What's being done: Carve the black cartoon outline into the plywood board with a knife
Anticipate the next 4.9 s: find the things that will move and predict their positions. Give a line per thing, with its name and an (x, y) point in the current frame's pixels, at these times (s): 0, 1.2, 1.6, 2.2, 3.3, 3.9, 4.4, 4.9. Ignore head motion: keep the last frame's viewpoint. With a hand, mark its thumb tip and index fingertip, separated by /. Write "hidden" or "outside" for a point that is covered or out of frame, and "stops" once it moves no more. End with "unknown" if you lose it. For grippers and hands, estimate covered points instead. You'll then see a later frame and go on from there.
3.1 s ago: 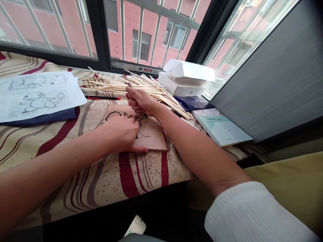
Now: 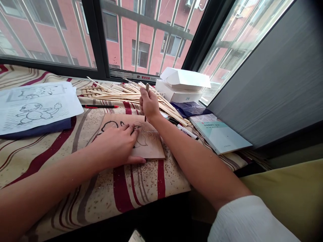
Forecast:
slim carving knife: (146, 103) hidden hidden (130, 108) (129, 109) (138, 108) (141, 107) (143, 106)

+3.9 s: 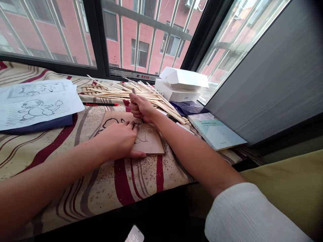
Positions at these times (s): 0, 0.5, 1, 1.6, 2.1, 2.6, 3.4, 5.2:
slim carving knife: (138, 106) (140, 105) (142, 104) (130, 107) (139, 105) (138, 109) (138, 104) (142, 106)
right hand: (126, 93)/(134, 102) (131, 91)/(138, 101) (132, 87)/(139, 98) (120, 97)/(127, 105) (127, 93)/(133, 101) (132, 91)/(136, 101) (125, 90)/(134, 100) (132, 93)/(136, 101)

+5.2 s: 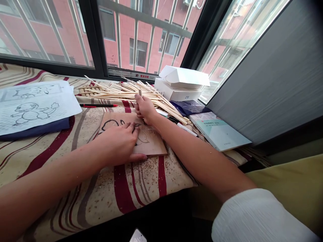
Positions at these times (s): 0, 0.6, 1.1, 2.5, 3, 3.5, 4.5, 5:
left hand: (144, 155)/(138, 127) (145, 156)/(138, 127) (145, 156)/(137, 129) (145, 155)/(138, 128) (144, 153)/(137, 129) (146, 153)/(138, 128) (148, 157)/(138, 135) (149, 157)/(139, 137)
right hand: (132, 94)/(136, 102) (133, 88)/(140, 98) (122, 94)/(131, 104) unknown

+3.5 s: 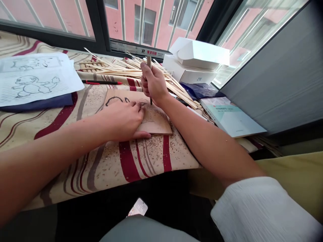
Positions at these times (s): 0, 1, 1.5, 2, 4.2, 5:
slim carving knife: (150, 81) (145, 82) (144, 83) (146, 84) hidden (148, 86)
left hand: (150, 134)/(143, 109) (152, 139)/(143, 116) (154, 139)/(144, 119) (152, 140)/(143, 115) (150, 140)/(144, 111) (146, 142)/(145, 113)
right hand: (137, 58)/(147, 75) (133, 62)/(142, 80) (130, 65)/(141, 80) (131, 59)/(142, 79) unknown

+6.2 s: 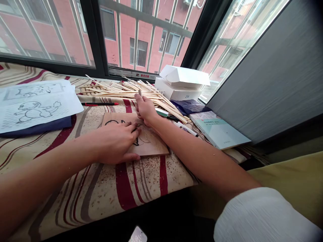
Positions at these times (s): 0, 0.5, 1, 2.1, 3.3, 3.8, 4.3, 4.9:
slim carving knife: hidden (136, 106) (144, 107) (143, 108) (139, 107) (142, 108) (144, 109) (142, 103)

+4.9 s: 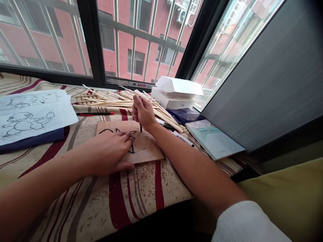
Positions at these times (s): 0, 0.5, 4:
slim carving knife: (139, 115) (134, 116) (148, 113)
right hand: (133, 91)/(139, 105) (122, 96)/(130, 109) (143, 90)/(146, 103)

